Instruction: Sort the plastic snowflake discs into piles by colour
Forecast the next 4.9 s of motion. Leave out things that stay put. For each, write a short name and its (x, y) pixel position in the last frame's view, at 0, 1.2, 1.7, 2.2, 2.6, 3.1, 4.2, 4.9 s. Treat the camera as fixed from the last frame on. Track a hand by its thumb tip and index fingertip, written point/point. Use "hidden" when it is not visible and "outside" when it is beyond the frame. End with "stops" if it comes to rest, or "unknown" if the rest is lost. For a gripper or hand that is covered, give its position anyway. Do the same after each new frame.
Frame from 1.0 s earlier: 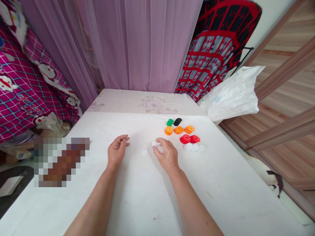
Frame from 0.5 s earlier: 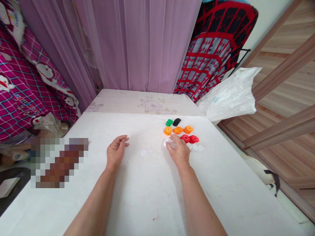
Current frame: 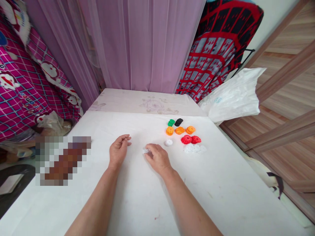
small white snowflake disc: (146, 151) (169, 141) (168, 142) (168, 142) (168, 142) (168, 142) hidden hidden
heap of multicoloured snowflake discs: (184, 136) (184, 136) (184, 136) (184, 136) (184, 136) (184, 136) (169, 145) (161, 152)
left hand: (127, 138)/(129, 136) (127, 138)/(129, 136) (133, 143)/(135, 138) (141, 157)/(137, 146) (138, 158)/(135, 147) (164, 132)/(159, 126) (158, 173)/(157, 146) (149, 150)/(149, 137)
right hand: (148, 153)/(145, 149) (171, 141)/(173, 136) (155, 156)/(152, 156) (168, 169)/(164, 170) (213, 150)/(209, 148) (202, 126)/(194, 124) (181, 119)/(180, 116) (158, 148)/(154, 138)

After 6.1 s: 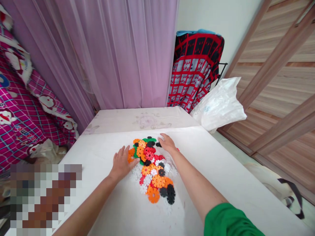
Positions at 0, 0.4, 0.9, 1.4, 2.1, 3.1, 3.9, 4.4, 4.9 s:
heap of multicoloured snowflake discs: (152, 169) (151, 171) (150, 175) (149, 173) (143, 171) (141, 170) (147, 171) (148, 165) (144, 158)
left hand: (138, 160)/(130, 148) (139, 156)/(136, 141) (142, 187)/(144, 168) (149, 191)/(152, 173) (128, 195)/(123, 167) (121, 163)/(113, 151) (143, 208)/(140, 167) (147, 180)/(140, 155) (144, 173)/(135, 151)
right hand: (158, 139)/(157, 135) (138, 147)/(138, 149) (161, 181)/(155, 165) (149, 167)/(145, 148) (169, 207)/(166, 171) (136, 137)/(137, 131) (179, 159)/(180, 152) (162, 195)/(162, 166) (147, 153)/(152, 140)

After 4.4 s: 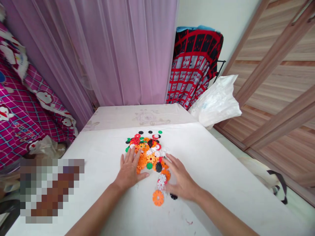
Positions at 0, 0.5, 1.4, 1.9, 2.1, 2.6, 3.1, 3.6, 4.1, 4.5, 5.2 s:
heap of multicoloured snowflake discs: (149, 158) (144, 152) (144, 157) (144, 160) (140, 160) (143, 155) (141, 158) (140, 150) stops
left hand: (147, 172)/(141, 150) (144, 166)/(135, 146) (136, 185)/(127, 158) (141, 173)/(132, 149) (137, 187)/(127, 157) (136, 164)/(137, 145) (132, 168)/(135, 149) (142, 170)/(135, 153) (142, 181)/(132, 162) (135, 172)/(137, 162) (129, 171)/(133, 165)
right hand: (162, 185)/(161, 159) (147, 148)/(152, 135) (149, 132)/(152, 128) (131, 148)/(127, 145) (144, 161)/(138, 151) (152, 161)/(146, 140) (147, 161)/(137, 143) (144, 169)/(140, 154) (154, 184)/(145, 184) (172, 163)/(169, 160) (161, 162)/(161, 158)

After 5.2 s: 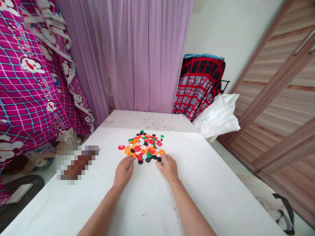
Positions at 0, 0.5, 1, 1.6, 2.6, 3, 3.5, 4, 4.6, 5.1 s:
small black snowflake disc: (159, 159) (158, 162) (178, 143) (177, 140) stops
large orange snowflake disc: (161, 152) (161, 152) (161, 152) (161, 152) (161, 152) (154, 157) (155, 166) stops
small black snowflake disc: (155, 157) (155, 157) (155, 157) (155, 157) (155, 157) (155, 157) (155, 157) (153, 160) (182, 145) (179, 139)
left hand: (132, 162)/(135, 159) (125, 152)/(128, 149) (126, 152)/(127, 150) stops
right hand: (159, 161)/(159, 157) (160, 165)/(161, 159) (178, 146)/(180, 144) (188, 140)/(188, 141) (164, 149)/(162, 146) (156, 160)/(152, 157) (156, 161)/(155, 158) (154, 162)/(153, 159) (181, 146)/(186, 144) (179, 141)/(182, 138)

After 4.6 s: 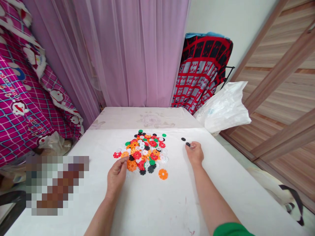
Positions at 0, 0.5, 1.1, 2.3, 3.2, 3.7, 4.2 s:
small black snowflake disc: (188, 144) (184, 138) (184, 139) (183, 139) (183, 139) hidden hidden
small black snowflake disc: (154, 166) (154, 166) (154, 166) (151, 169) (176, 151) (184, 138) (184, 138)
right hand: (187, 145)/(191, 143) (183, 139)/(186, 136) (183, 140)/(186, 136) (156, 168)/(153, 166) (176, 153)/(178, 149) (184, 139)/(188, 137) (184, 139)/(186, 136)

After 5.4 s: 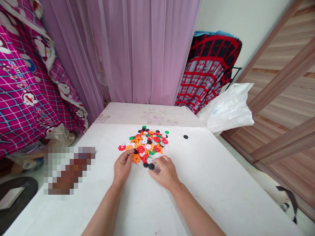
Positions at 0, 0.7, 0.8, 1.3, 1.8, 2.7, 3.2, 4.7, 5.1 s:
small black snowflake disc: (152, 167) (189, 140) (189, 137) (187, 135) (186, 137) (186, 137) (186, 137) hidden hidden
small black snowflake disc: (146, 165) (146, 165) (146, 165) (146, 165) (146, 165) (146, 165) (146, 163) (186, 136) (186, 136)
right hand: (153, 169)/(153, 165) (188, 142)/(191, 140) (188, 139)/(191, 137) (186, 137)/(189, 135) (190, 138)/(189, 135) (151, 167)/(149, 169) (147, 165)/(147, 161) (187, 137)/(191, 134) (192, 140)/(192, 139)

